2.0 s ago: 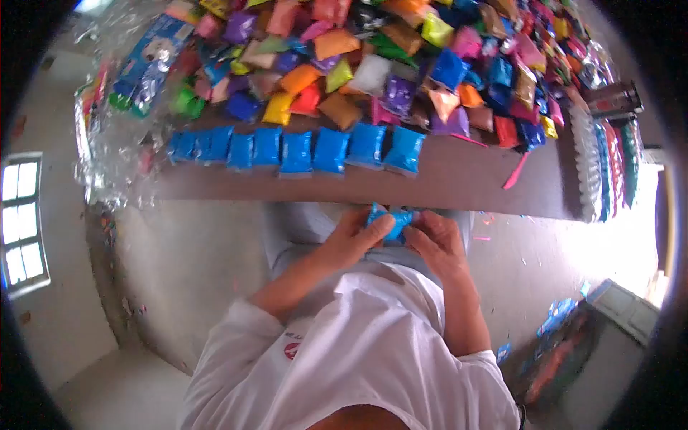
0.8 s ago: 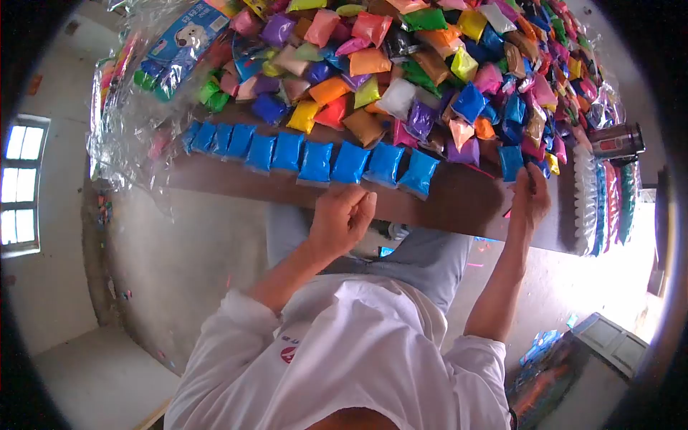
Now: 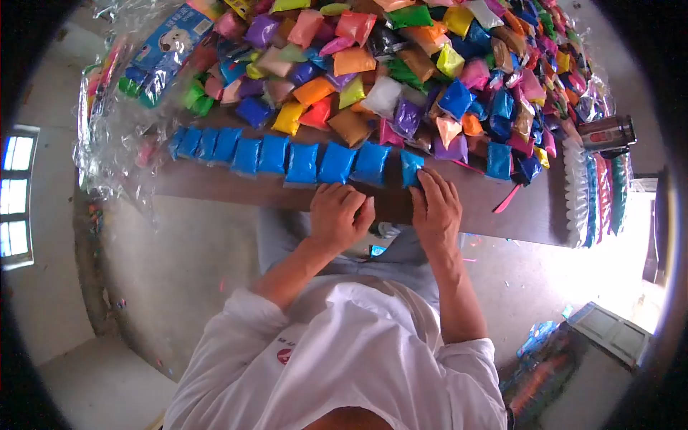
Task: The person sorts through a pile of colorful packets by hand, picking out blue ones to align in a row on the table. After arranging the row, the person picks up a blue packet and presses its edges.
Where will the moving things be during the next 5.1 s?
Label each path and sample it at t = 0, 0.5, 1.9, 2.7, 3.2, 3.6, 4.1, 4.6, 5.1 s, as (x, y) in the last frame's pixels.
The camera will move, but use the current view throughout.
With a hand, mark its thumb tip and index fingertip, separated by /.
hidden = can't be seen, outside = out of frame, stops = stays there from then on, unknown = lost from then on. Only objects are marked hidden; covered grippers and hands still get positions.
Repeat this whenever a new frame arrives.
light blue packet: (412, 168) (436, 175) (497, 139) (510, 154) stops
light blue packet: (501, 104) (501, 104) (501, 104) (512, 116) (520, 127) (510, 128) (496, 130) stops
right hand: (413, 189)/(421, 171) (454, 187)/(445, 178) (495, 161)/(501, 147) (527, 126)/(522, 118) (524, 139)/(537, 128) (495, 129)/(507, 111) (498, 50)/(507, 20) (532, 58)/(542, 40) (550, 55)/(556, 43)

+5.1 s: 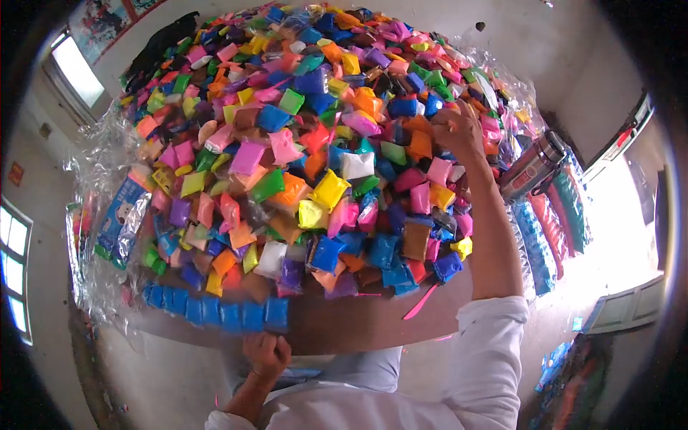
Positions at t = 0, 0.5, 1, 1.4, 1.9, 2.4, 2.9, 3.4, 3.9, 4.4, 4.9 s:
blue packet: hidden hidden (420, 132) (432, 144) (449, 157) (449, 157) (449, 157) (449, 157) hidden hidden hidden
white packet: (357, 164) (357, 164) (357, 164) (357, 164) (357, 164) (391, 181) (423, 167) (395, 208) (395, 208) (395, 208) hidden
right hand: (438, 127)/(441, 108) (391, 132)/(390, 119) (436, 133)/(430, 125) (443, 149)/(439, 138) (385, 156)/(385, 139) (410, 189)/(409, 180) (434, 177)/(439, 165) (314, 221)/(304, 196) (402, 149)/(395, 135) (299, 194)/(289, 182) (321, 177)/(325, 170)

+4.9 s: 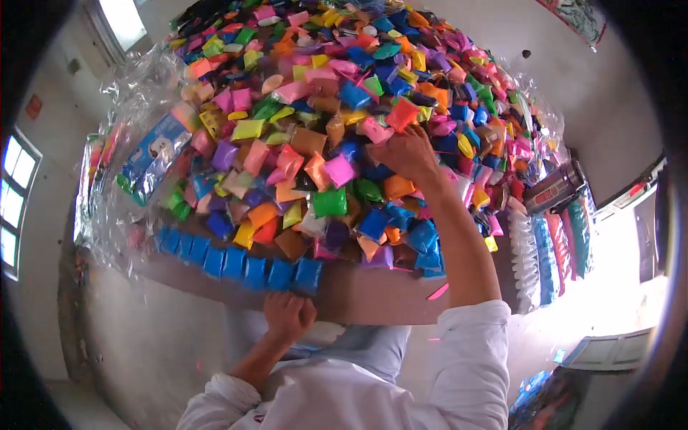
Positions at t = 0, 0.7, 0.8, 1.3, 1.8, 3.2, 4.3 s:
left hand: (308, 300)/(301, 306) (298, 300)/(294, 303) (293, 285)/(289, 285) (318, 169)/(310, 168) (316, 182)/(312, 175) (270, 176)/(267, 172) (273, 183)/(269, 178)
right hand: (379, 152)/(382, 146) (417, 166)/(423, 146) (390, 183)/(396, 158) (353, 212)/(354, 202) (422, 191)/(422, 180) (414, 156)/(415, 144) (402, 136)/(403, 108)

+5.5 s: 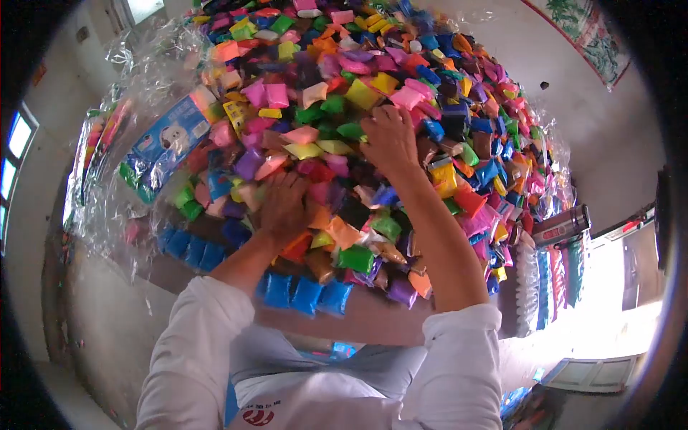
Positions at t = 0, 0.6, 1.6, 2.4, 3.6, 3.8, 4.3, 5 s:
right hand: (367, 140)/(370, 124) (452, 145)/(439, 130) (429, 200)/(437, 189) (356, 154)/(360, 135) (363, 124)/(356, 108) (389, 133)/(381, 123) (448, 125)/(445, 116) (351, 111)/(352, 90)

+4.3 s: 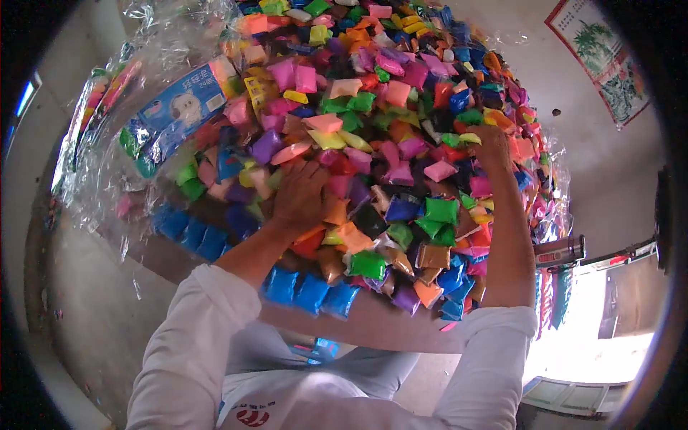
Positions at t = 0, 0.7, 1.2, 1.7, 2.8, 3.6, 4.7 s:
left hand: (327, 190)/(327, 178) (330, 186)/(330, 176) (330, 186)/(332, 174) (330, 186)/(330, 174) (330, 186)/(326, 176) (328, 185)/(327, 177) (359, 110)/(350, 102)
right hand: (471, 140)/(470, 130) (378, 109)/(382, 88) (377, 128)/(375, 122) (425, 127)/(432, 119) (522, 132)/(520, 131) (434, 132)/(436, 116) (391, 94)/(402, 65)

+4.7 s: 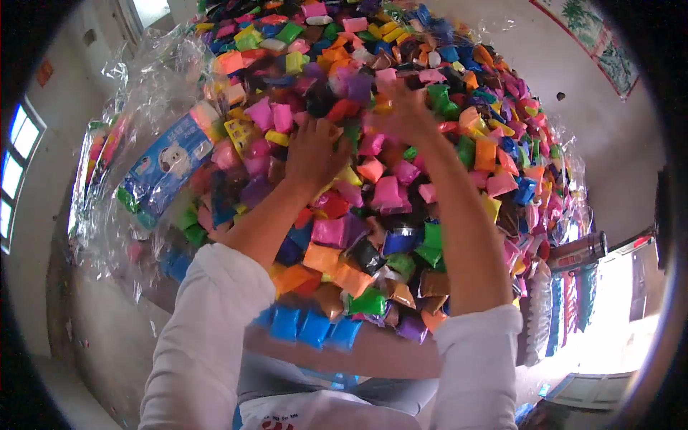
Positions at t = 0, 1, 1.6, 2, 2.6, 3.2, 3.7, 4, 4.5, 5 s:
teal green packet: hidden hidden hidden (328, 110) (408, 118) (411, 114) hidden hidden hidden hidden
blue packet: hidden hidden (349, 114) (349, 114) (349, 114) (348, 115) (385, 129) (399, 132) (402, 140) (429, 306)
left hand: (342, 139)/(331, 131) (336, 143)/(329, 141) (334, 143)/(328, 140) (335, 145)/(331, 143) (333, 144)/(329, 141) (336, 145)/(329, 142) (335, 145)/(329, 142) (336, 144)/(328, 141) (336, 144)/(328, 140) (331, 150)/(327, 142)
right hand: (375, 114)/(382, 80) (338, 105)/(331, 85) (361, 84)/(359, 76) (331, 122)/(330, 105) (406, 124)/(411, 119) (358, 123)/(356, 100) (392, 138)/(398, 119) (404, 139)/(407, 139) (417, 136)/(408, 132) (443, 310)/(449, 303)

